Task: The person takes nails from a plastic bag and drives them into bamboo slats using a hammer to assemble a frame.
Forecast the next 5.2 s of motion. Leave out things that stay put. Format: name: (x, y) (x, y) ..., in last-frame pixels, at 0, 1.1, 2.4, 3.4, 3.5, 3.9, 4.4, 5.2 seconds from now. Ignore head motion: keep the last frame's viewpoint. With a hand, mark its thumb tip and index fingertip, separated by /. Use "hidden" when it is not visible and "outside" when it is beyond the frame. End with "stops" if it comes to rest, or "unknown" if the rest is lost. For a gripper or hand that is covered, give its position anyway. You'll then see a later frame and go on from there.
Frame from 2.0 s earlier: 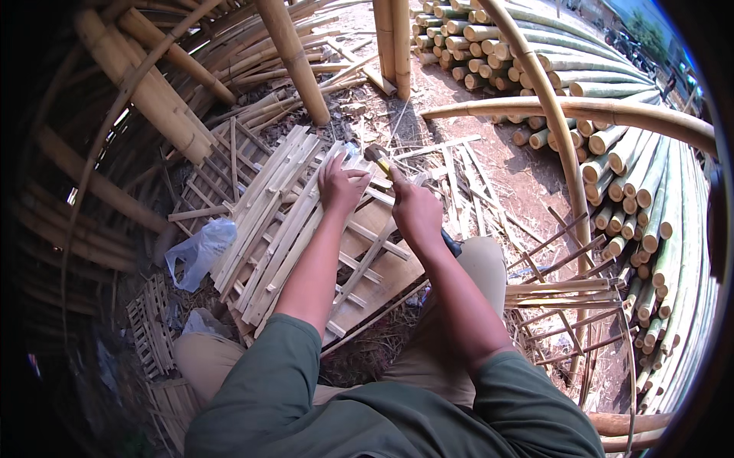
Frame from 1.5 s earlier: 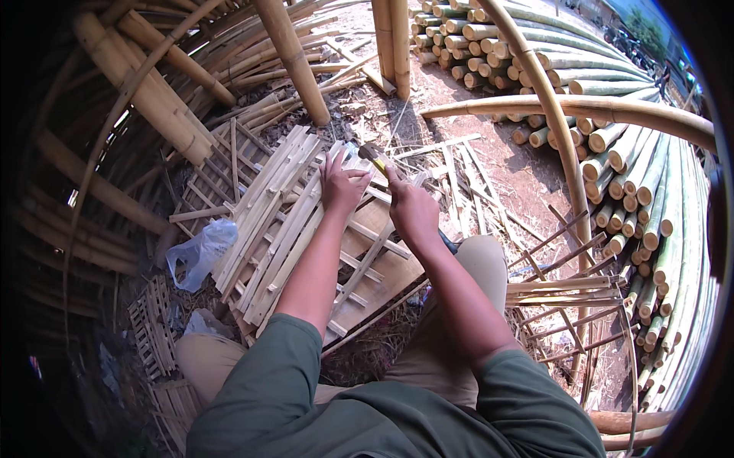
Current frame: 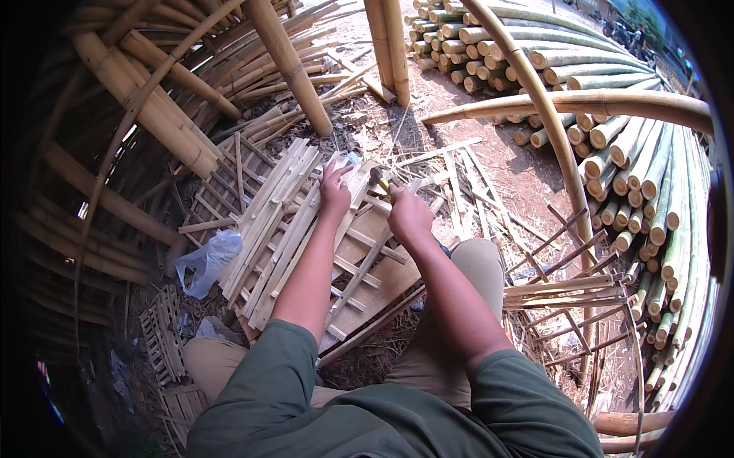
left hand: (348, 182)/(351, 171) (354, 226)/(357, 208) (359, 225)/(360, 216) stops
right hand: (395, 197)/(391, 197) (404, 207)/(389, 182) (405, 212)/(393, 181) (406, 218)/(391, 188) (405, 218)/(390, 189) (412, 217)/(401, 198) (408, 211)/(401, 194) (400, 203)/(403, 191)

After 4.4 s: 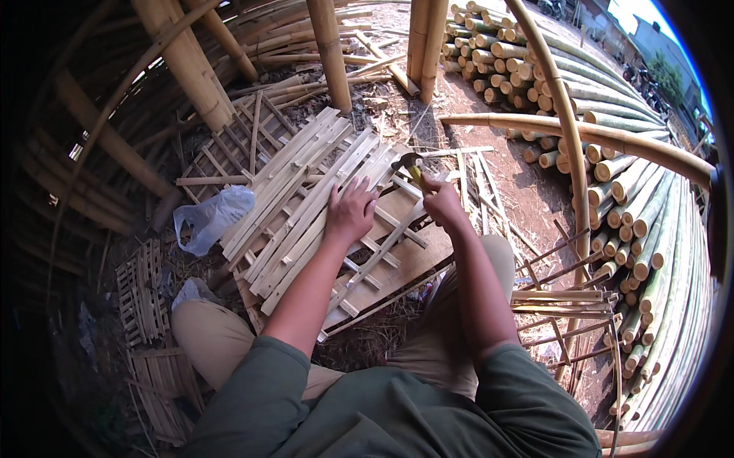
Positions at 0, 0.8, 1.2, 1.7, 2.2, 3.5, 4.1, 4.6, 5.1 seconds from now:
claw hammer with yellow and black handle: (431, 195) (432, 194) (422, 198) (433, 171) (425, 194) (423, 204) (429, 197) (430, 184) (433, 192)
right hand: (427, 198)/(421, 181) (426, 188)/(428, 178) (419, 197)/(418, 171) (426, 176)/(429, 146) (424, 194)/(419, 169) (417, 203)/(410, 182) (421, 193)/(417, 177) (426, 181)/(421, 156) (427, 194)/(427, 171)

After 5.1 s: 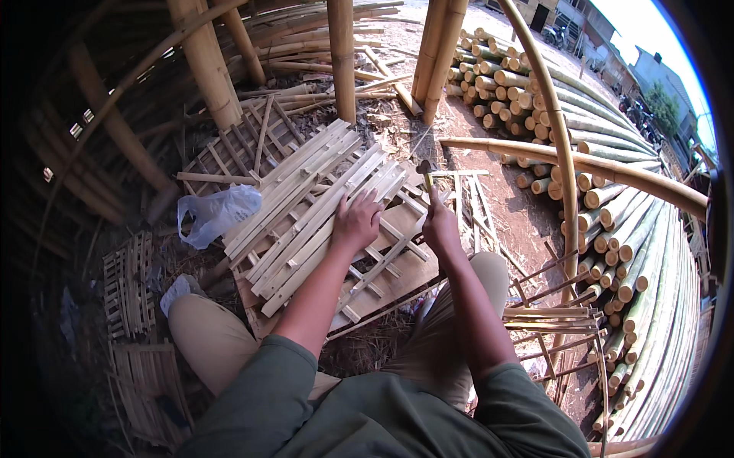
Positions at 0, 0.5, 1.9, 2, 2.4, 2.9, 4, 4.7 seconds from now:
claw hammer with yellow and black handle: (436, 210) (432, 198) (421, 228) (422, 223) (426, 222) (419, 223) (436, 222) (426, 215)
right hand: (430, 211)/(431, 189) (427, 194)/(434, 200) (416, 216)/(416, 232) (418, 216)/(417, 232) (422, 211)/(418, 227) (415, 214)/(411, 227) (433, 211)/(428, 220) (421, 207)/(423, 219)

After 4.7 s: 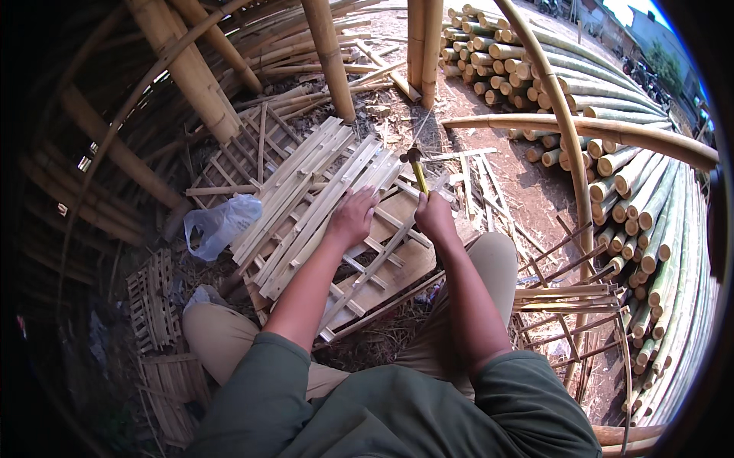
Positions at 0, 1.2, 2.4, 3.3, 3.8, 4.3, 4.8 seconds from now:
claw hammer with yellow and black handle: (427, 200) (432, 194) (447, 156) (454, 150) (438, 193) (436, 205) (444, 172)
right hand: (420, 193)/(424, 204) (423, 186)/(430, 200) (439, 147)/(446, 167) (445, 140)/(450, 158) (428, 188)/(438, 201) (427, 198)/(433, 208) (433, 160)/(441, 180)

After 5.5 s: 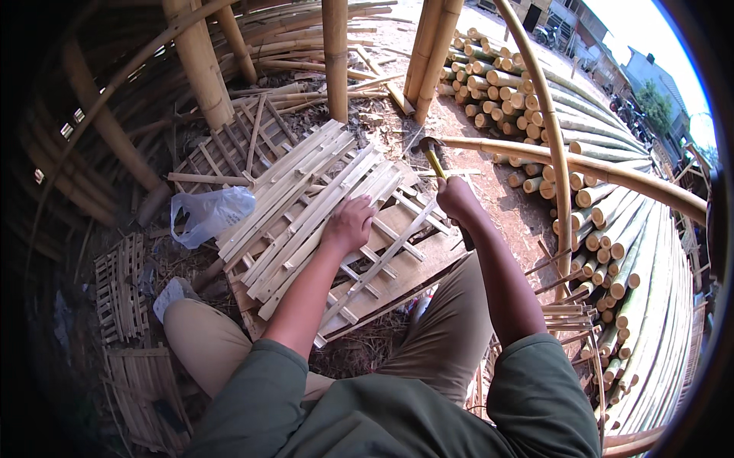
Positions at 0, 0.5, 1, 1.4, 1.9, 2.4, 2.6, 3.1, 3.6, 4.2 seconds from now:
claw hammer with yellow and black handle: (446, 189) (464, 162) (432, 213) (447, 186) (434, 210) (437, 212) (443, 203) (459, 160) (427, 211) (426, 206)
right hand: (438, 181)/(442, 200) (456, 153)/(455, 169) (427, 205)/(433, 219) (440, 181)/(442, 191) (424, 202)/(430, 215) (427, 203)/(432, 215) (435, 195)/(439, 211) (451, 150)/(450, 165) (419, 199)/(425, 214) (418, 196)/(420, 211)

